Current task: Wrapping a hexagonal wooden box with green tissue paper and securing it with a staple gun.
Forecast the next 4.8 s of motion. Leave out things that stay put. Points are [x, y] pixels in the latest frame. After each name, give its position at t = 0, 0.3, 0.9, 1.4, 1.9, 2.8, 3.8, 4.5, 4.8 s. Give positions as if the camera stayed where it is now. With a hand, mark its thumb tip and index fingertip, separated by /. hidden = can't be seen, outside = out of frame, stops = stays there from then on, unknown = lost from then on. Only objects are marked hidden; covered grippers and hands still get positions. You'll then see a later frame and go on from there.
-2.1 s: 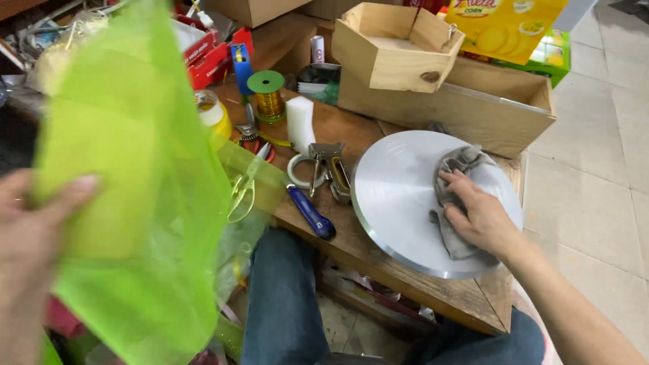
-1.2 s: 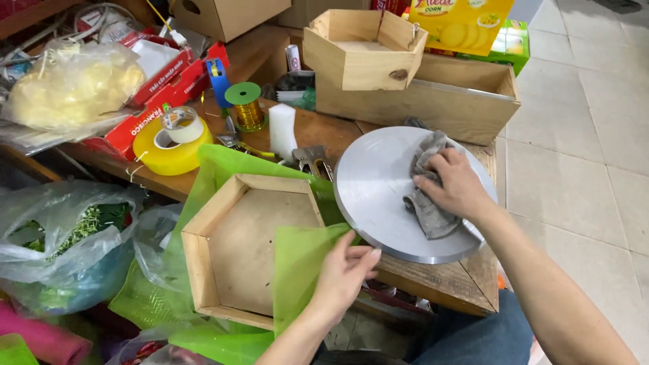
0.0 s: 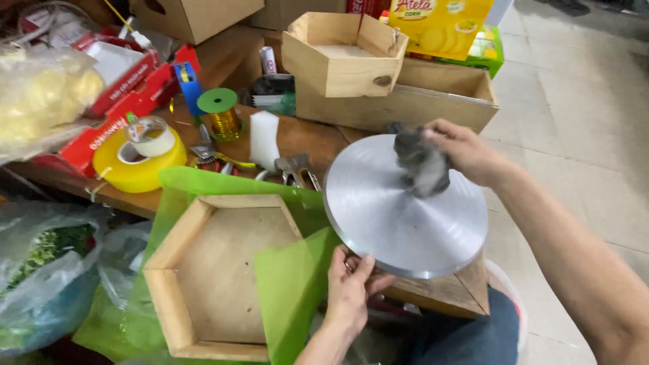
grey cleaning cloth: [421, 162] [437, 183] [416, 203] [417, 168] [419, 140] [465, 208] [475, 230] hidden hidden
round metal turntable: [406, 204] [410, 202] [405, 195] [407, 201] [411, 195] [415, 194] [422, 199] [391, 213] [391, 213]
left hand: [369, 246]/[360, 239] [369, 247]/[361, 238] [368, 244]/[361, 237] [369, 251]/[360, 239] [364, 243]/[353, 230] [377, 248]/[366, 237] [373, 250]/[364, 239] [95, 342]/[89, 343] [112, 301]/[116, 303]
right hand: [427, 130]/[424, 137] [422, 170]/[415, 152] [413, 178]/[399, 169] [359, 187]/[340, 177] [398, 140]/[389, 133] [461, 214]/[450, 191] [469, 270]/[452, 234] [366, 299]/[360, 287] [315, 313]/[283, 298]

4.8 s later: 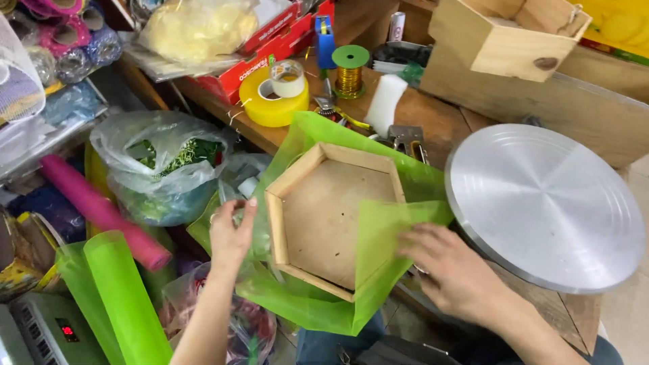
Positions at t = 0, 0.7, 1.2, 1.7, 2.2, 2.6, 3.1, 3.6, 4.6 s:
large hexagonal wooden box: [335, 218] [306, 216] [640, 24] outside outside [613, 233] [632, 230] [623, 225] [579, 193]
green tissue paper sheet: [370, 238] [373, 235] [539, 227] [510, 229] [492, 269] [487, 293] [513, 289] [526, 292] [518, 286]
left hand: [251, 205]/[247, 209] [250, 296]/[266, 294] [390, 17]/outside [445, 123]/[444, 123] [413, 242]/[411, 209] [395, 224]/[394, 218] [419, 139]/[424, 141] [423, 147]/[412, 131] [405, 140]/[392, 126]
right hand: [416, 282]/[392, 256] [387, 252]/[388, 251] outside outside outside outside outside [621, 313]/[643, 290] [596, 276]/[622, 261]

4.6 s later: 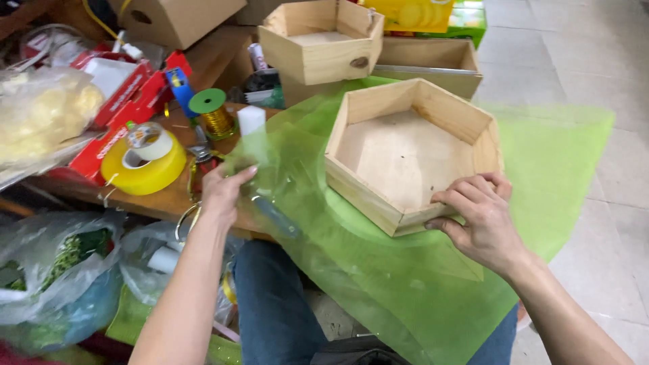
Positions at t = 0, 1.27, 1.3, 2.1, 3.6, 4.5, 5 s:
large hexagonal wooden box: [414, 157] [403, 157] [403, 157] [393, 154] [403, 168] stops
green tissue paper sheet: [411, 248] [407, 235] [409, 236] [386, 240] [392, 241] [390, 236] [386, 246]
left hand: [262, 166]/[248, 157] [242, 178]/[229, 172] [239, 177]/[225, 169] [243, 179]/[223, 175] [245, 161]/[233, 148] [219, 190]/[205, 186] [220, 198]/[204, 195]
right hand: [429, 223]/[436, 205] [574, 135]/[570, 144] [571, 138]/[572, 142] [483, 158]/[485, 158] [540, 85]/[525, 82] [562, 119]/[567, 119] [580, 125]/[579, 130]

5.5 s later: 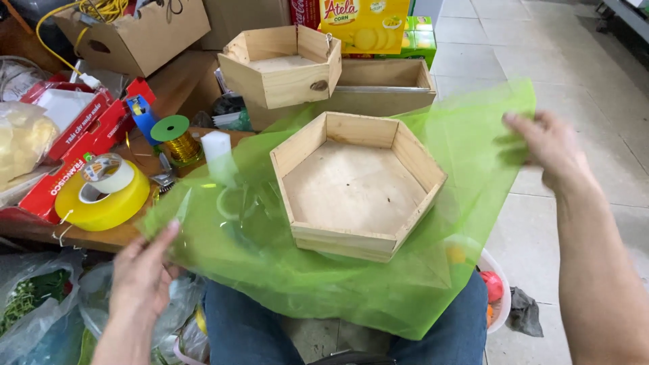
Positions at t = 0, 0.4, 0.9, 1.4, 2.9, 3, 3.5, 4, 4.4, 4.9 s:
large hexagonal wooden box: [356, 186] [356, 186] [356, 186] [370, 188] [373, 186] [374, 187] [375, 187] [374, 186] [376, 191] [369, 195]
green tissue paper sheet: [350, 264] [356, 282] [368, 283] [393, 271] [413, 240] [375, 242] [365, 248] [366, 249] [423, 254] [433, 261]
left hand: [184, 237]/[176, 233] [206, 261]/[194, 247] [216, 245]/[208, 232] [331, 206]/[321, 171] [343, 243]/[340, 236] [337, 247]/[334, 237] [323, 250]/[341, 237] [338, 265]/[346, 241] [324, 253]/[337, 249] [308, 244]/[322, 242]
right hand: [497, 139]/[505, 135] [506, 210]/[503, 205] [349, 253]/[345, 209] [326, 270]/[336, 244] [365, 263]/[366, 239] [372, 258]/[374, 243] [374, 266]/[381, 256] [372, 272]/[367, 242] [478, 318]/[441, 307] [506, 344]/[565, 319]

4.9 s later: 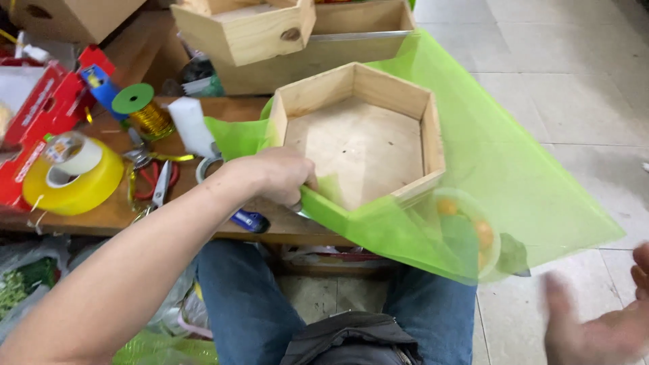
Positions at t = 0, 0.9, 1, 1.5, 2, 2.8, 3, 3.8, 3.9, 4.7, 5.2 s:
large hexagonal wooden box: [357, 144] [359, 145] [358, 143] [358, 144] [361, 141] [342, 134] [362, 138] [352, 140] [352, 143] [362, 145] [360, 143]
green tissue paper sheet: [426, 208] [412, 203] [412, 203] [409, 208] [437, 191] [388, 204] [395, 214] [427, 192] [425, 194] [371, 112] [367, 111]
left hand: [295, 200]/[310, 197] [302, 207]/[322, 193] [302, 208]/[322, 194] [305, 207]/[323, 192] [312, 219]/[333, 192] [294, 200]/[302, 190] [296, 191]/[304, 196] [292, 190]/[298, 200] [294, 193]/[301, 202] [332, 208]/[342, 208] [351, 228]/[328, 201]
right hand: [500, 282]/[563, 253] [380, 235]/[365, 231] [385, 235]/[372, 232] [369, 250]/[366, 234] [358, 222]/[356, 199] [332, 188]/[316, 187] [378, 109]/[370, 96] [436, 6]/[441, 2] [426, 13]/[431, 10] [379, 122]/[366, 121] [347, 161]/[347, 121]

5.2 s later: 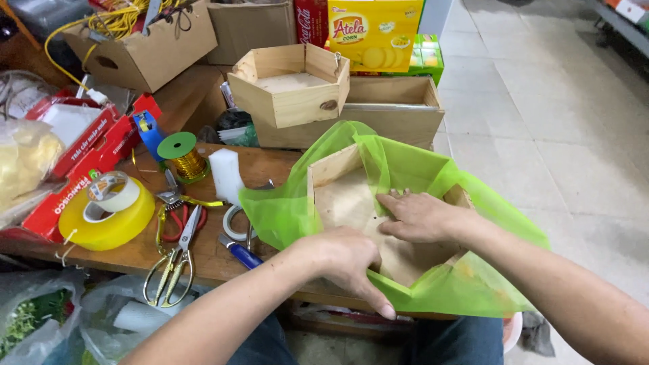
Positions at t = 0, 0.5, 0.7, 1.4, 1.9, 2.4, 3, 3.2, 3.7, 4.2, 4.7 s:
large hexagonal wooden box: [388, 218] [391, 216] [392, 212] [388, 212] [390, 207] [387, 212] [392, 209] [389, 205] [398, 206] [391, 204] [389, 208]
green tissue paper sheet: [396, 188] [400, 189] [404, 181] [401, 182] [409, 177] [398, 187] [399, 179] [395, 181] [394, 175] [393, 169] [380, 172]
left hand: [381, 309]/[354, 274] [368, 296]/[363, 263] [369, 213]/[369, 198] [311, 140]/[306, 135] [388, 186]/[394, 183] [388, 192]/[396, 184] [388, 191]/[396, 176] [393, 192]/[391, 178] [405, 194]/[394, 171] [406, 186]/[388, 168] [402, 193]/[388, 167]
right hand: [374, 232]/[373, 190] [367, 265]/[363, 203] [369, 269]/[370, 213] [381, 273]/[366, 201] [388, 260]/[377, 215] [480, 169]/[473, 168] [402, 146]/[404, 131] [358, 147]/[368, 132] [410, 156]/[414, 133] [420, 155]/[424, 136] [394, 158]/[392, 134]

